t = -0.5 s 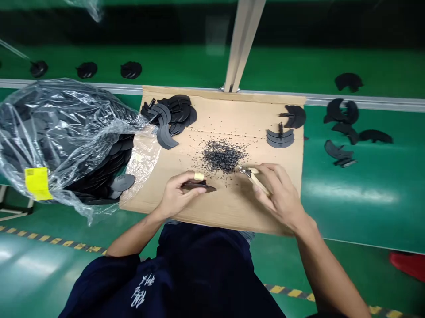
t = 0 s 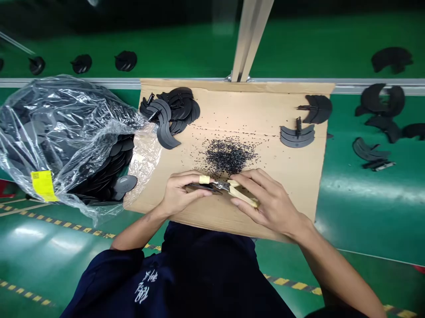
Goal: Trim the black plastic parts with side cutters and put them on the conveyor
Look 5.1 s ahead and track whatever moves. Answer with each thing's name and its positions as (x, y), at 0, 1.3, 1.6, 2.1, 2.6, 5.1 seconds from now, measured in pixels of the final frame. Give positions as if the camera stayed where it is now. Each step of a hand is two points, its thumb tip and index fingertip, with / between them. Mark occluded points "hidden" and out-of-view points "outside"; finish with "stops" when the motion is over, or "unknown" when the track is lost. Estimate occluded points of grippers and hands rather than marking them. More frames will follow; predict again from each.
yellow-handled side cutters: (236, 191) (242, 197) (221, 216) (241, 196) (239, 189) (287, 175)
round black plastic part: (205, 187) (216, 171) (212, 181) (213, 189) (215, 185) hidden
left hand: (215, 195)/(215, 182) (213, 173)/(208, 164) (209, 178)/(216, 171) (212, 188)/(218, 180) (211, 186)/(216, 180) (353, 60)/(358, 63)
right hand: (231, 198)/(228, 177) (232, 196)/(230, 182) (217, 217)/(217, 197) (232, 200)/(233, 178) (233, 192)/(232, 179) unknown

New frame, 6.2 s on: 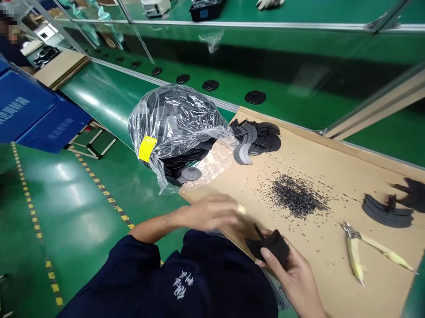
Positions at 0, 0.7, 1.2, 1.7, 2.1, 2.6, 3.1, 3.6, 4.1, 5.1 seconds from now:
yellow-handled side cutters: (364, 247) (364, 247) (364, 247) (364, 247) (364, 247) (364, 247) (364, 247) (364, 247) (352, 252) (309, 244)
round black plastic part: (271, 248) (289, 232) (325, 245) (319, 241) (318, 241) (310, 241) (315, 248) (316, 254) (295, 226) (312, 221)
left hand: (234, 217)/(240, 212) (260, 215)/(263, 209) (282, 222)/(299, 217) (284, 221)/(303, 215) (282, 221)/(301, 215) (300, 242)/(302, 228) (297, 249)/(316, 242) (295, 254)/(307, 247) (285, 230)/(290, 221) (292, 230)/(295, 221)
right hand: (262, 247)/(258, 230) (271, 231)/(265, 216) (294, 238)/(283, 228) (289, 237)/(279, 225) (288, 234)/(280, 230) (291, 239)/(287, 238) (289, 243)/(283, 234) (288, 250)/(283, 240) (334, 251)/(358, 234) (311, 247)/(310, 226)

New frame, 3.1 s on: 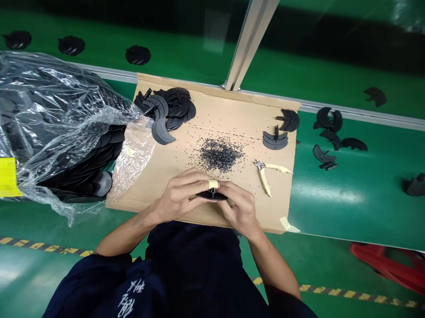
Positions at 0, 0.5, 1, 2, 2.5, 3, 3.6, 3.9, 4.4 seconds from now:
yellow-handled side cutters: (267, 172) (267, 172) (264, 172) (233, 180) (233, 180) (241, 173) (229, 190) (250, 191) (240, 191)
round black plastic part: (212, 194) (214, 198) (194, 182) (212, 163) (211, 165) (232, 155) (237, 177) (218, 188) (223, 190)
left hand: (215, 197)/(223, 185) (214, 202)/(220, 192) (207, 185)/(209, 175) (213, 182)/(214, 173) (215, 184)/(213, 176) (218, 173)/(223, 164) (216, 173)/(222, 167) (211, 184)/(217, 175) (210, 188)/(219, 179)
right hand: (214, 194)/(207, 189) (215, 199)/(208, 194) (252, 179)/(263, 159) (230, 187)/(225, 171) (229, 186)/(223, 173) (234, 180)/(233, 163) (221, 195)/(219, 179) (236, 197)/(236, 176) (230, 205)/(228, 175)

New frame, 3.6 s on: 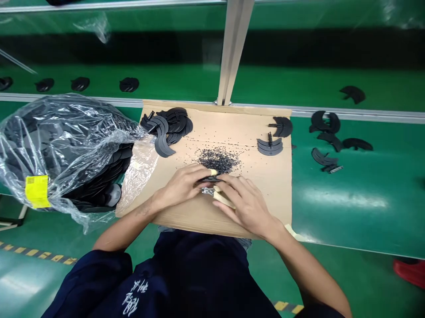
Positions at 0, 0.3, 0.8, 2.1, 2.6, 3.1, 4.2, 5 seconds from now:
yellow-handled side cutters: (219, 195) (233, 194) (225, 195) (252, 180) (258, 177) (252, 181) stops
round black plastic part: (209, 179) (196, 188) (198, 192) (185, 93) (178, 75) (151, 88) stops
curved black plastic part: (163, 148) (163, 148) (163, 148) (163, 148) (163, 148) (165, 145) (185, 198) (199, 204)
left hand: (210, 181)/(216, 175) (205, 191)/(210, 182) (203, 195)/(210, 186) (192, 100)/(195, 103) (175, 88)/(176, 90) (164, 143)/(162, 134) (149, 184)/(148, 171) (198, 192)/(207, 191)
right hand: (214, 201)/(213, 186) (227, 202)/(224, 182) (221, 210)/(219, 181) (248, 185)/(247, 169) (253, 180)/(255, 168) (243, 180)/(247, 165) (184, 197)/(186, 190) (195, 201)/(203, 206)

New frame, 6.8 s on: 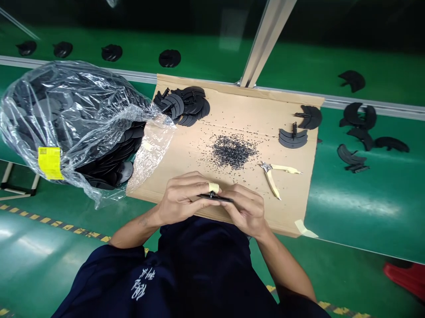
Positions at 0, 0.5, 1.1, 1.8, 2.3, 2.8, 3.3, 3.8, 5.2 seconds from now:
yellow-handled side cutters: (274, 174) (273, 174) (251, 182) (244, 179) (250, 173) (246, 187) (258, 184) (247, 181) (274, 169)
curved black plastic part: (215, 197) (207, 184) (215, 179) (216, 178) (215, 175) (221, 165) (217, 180) (222, 183) (231, 154)
left hand: (220, 201)/(225, 188) (216, 187)/(215, 177) (225, 182)/(225, 173) (226, 181)/(227, 173) (227, 177)/(232, 167) (223, 164)/(218, 157) (220, 179)/(225, 171) (225, 181)/(229, 174) (233, 157)/(239, 154)
right hand: (220, 200)/(213, 192) (260, 182)/(276, 159) (252, 189)/(241, 172) (239, 185)/(237, 170) (243, 177)/(245, 165) (240, 189)/(237, 178) (243, 192)/(244, 172) (237, 193)/(239, 168) (267, 171)/(269, 159)

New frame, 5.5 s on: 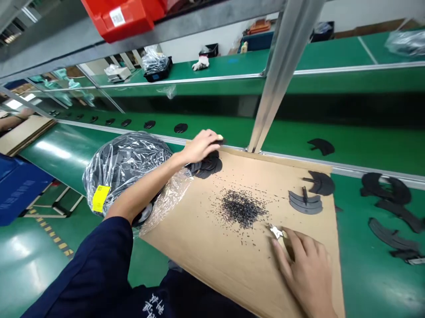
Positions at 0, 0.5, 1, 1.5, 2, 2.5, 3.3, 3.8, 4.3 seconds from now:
curved black plastic part: (218, 142) (199, 134) stops
flat oval black plastic plate: hidden hidden (135, 211) (155, 199) (223, 242) (238, 240) (212, 245) (206, 248) (206, 234)
curved black plastic part with stem: hidden hidden hidden hidden hidden (195, 164) (199, 233) (208, 239) (208, 255)
left hand: (219, 147)/(223, 142) (194, 125)/(196, 125) (138, 217)/(138, 212) (147, 202)/(149, 202) (206, 222)/(208, 223) (192, 161)/(199, 155) (198, 268)/(198, 272) (202, 240)/(204, 231) (193, 233)/(201, 236)

